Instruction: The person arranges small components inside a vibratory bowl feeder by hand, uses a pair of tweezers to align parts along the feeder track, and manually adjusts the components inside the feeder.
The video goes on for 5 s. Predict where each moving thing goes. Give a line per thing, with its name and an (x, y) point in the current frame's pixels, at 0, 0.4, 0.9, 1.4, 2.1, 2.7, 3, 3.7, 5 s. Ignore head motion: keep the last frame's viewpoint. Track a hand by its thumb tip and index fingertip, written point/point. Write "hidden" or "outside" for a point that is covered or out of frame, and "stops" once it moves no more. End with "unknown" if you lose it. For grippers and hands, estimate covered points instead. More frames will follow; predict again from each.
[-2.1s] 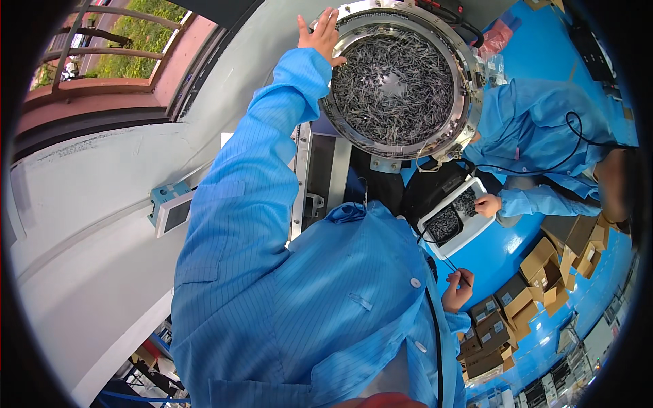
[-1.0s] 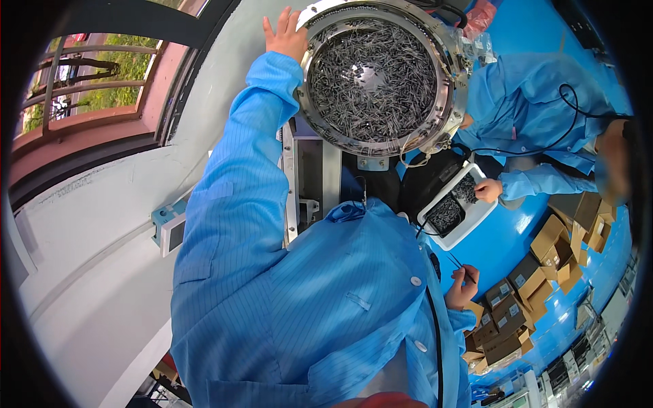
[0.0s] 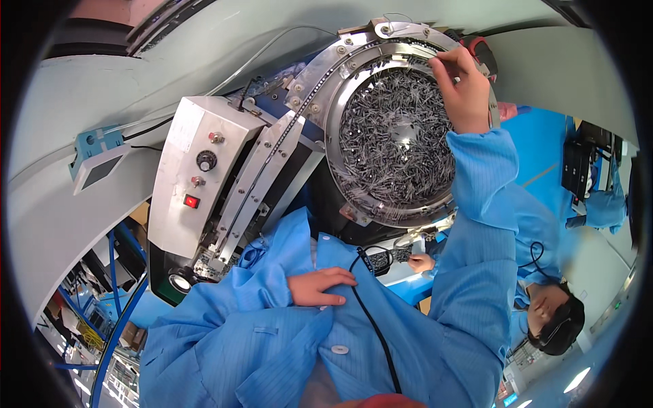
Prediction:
black tweezers: (441, 61) (423, 46) (422, 43) (453, 85) (428, 40) (420, 31) (525, 184) (454, 371) (446, 383)
right hand: (439, 67)/(441, 62) (423, 54)/(424, 48) (424, 49)/(428, 46) (445, 87)/(446, 85) (420, 38)/(425, 43) (413, 31)/(417, 35) (516, 188)/(523, 175) (452, 378)/(455, 376) (443, 387)/(447, 386)

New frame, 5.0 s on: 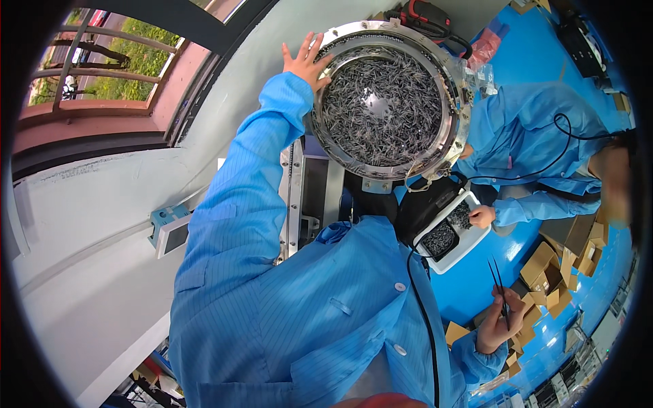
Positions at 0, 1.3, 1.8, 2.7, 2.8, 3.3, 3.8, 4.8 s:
black tweezers: (501, 292) (494, 286) (493, 285) (486, 281) (488, 280) (490, 278) (487, 281) (490, 290)
right hand: (499, 299)/(504, 296) (491, 293)/(497, 289) (490, 291)/(496, 287) (485, 287)/(491, 283) (485, 286)/(491, 283) (487, 284)/(493, 281) (485, 287)/(491, 285) (487, 296)/(493, 295)

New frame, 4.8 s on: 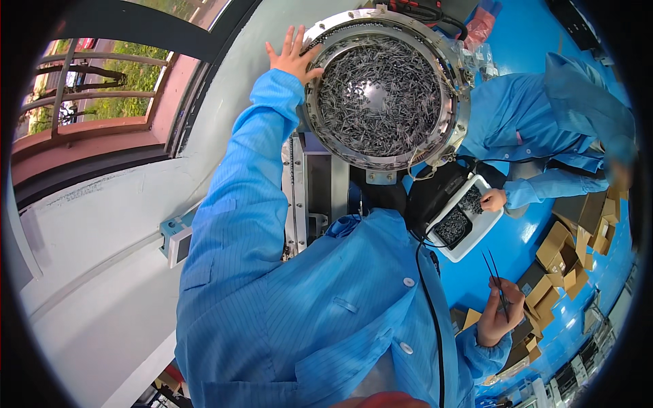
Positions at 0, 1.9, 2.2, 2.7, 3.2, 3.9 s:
black tweezers: (498, 285) (498, 293) (501, 291) (473, 233) (300, 53) (297, 51)
right hand: (495, 290)/(501, 289) (495, 298)/(500, 298) (498, 297)/(504, 296) (474, 243)/(479, 235) (297, 59)/(299, 57) (297, 54)/(300, 52)

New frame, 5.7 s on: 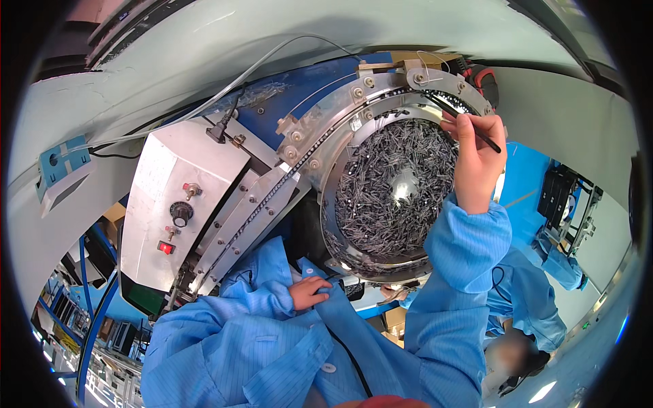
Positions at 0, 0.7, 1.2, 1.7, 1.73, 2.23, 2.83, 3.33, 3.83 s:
black tweezers: (461, 119) (475, 137) (465, 133) (464, 133) (463, 134) (383, 213) (309, 297) (314, 231) (305, 215)
right hand: (460, 119)/(464, 123) (468, 125)/(471, 133) (463, 126)/(466, 136) (460, 122)/(463, 130) (458, 126)/(462, 133) (373, 209)/(380, 210) (301, 294)/(310, 294) (306, 231)/(315, 229) (299, 215)/(308, 215)

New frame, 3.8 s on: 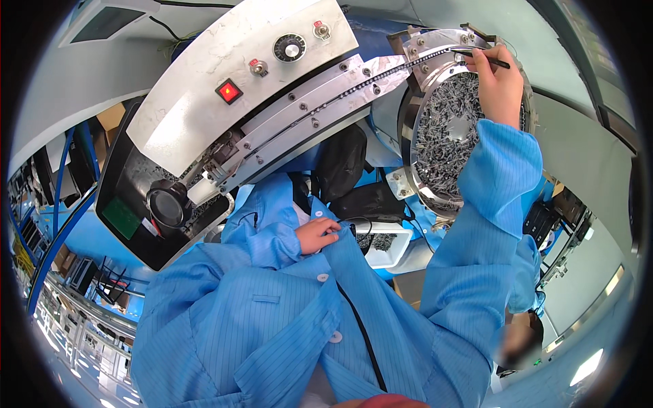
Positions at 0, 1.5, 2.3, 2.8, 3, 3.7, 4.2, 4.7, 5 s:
black tweezers: (480, 57) (303, 178) (293, 199) (245, 195) (241, 187) (242, 189) (257, 182) (258, 185) (265, 205)
right hand: (478, 54)/(479, 60) (301, 180)/(305, 175) (302, 204)/(302, 197) (245, 200)/(245, 197) (240, 192)/(242, 187) (246, 188)/(247, 183) (257, 186)/(257, 180) (257, 190)/(256, 186) (269, 212)/(266, 205)

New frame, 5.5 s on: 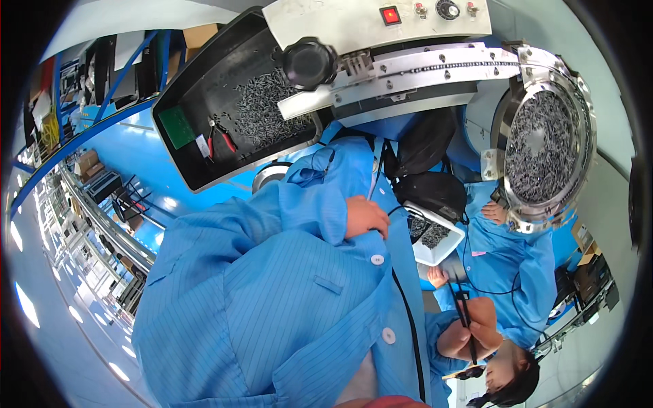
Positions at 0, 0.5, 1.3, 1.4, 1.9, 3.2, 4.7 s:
black tweezers: (465, 318) (382, 385) (361, 378) hidden hidden hidden hidden
left hand: (377, 239)/(383, 233) (338, 291)/(343, 287) outside outside (219, 307)/(214, 306) (268, 207)/(266, 201) (279, 200)/(277, 198)
right hand: (450, 328)/(466, 322) (379, 389)/(386, 387) (358, 377)/(359, 377) (357, 379)/(358, 378) (355, 340)/(352, 333) (365, 339)/(370, 332) (336, 369)/(331, 367)

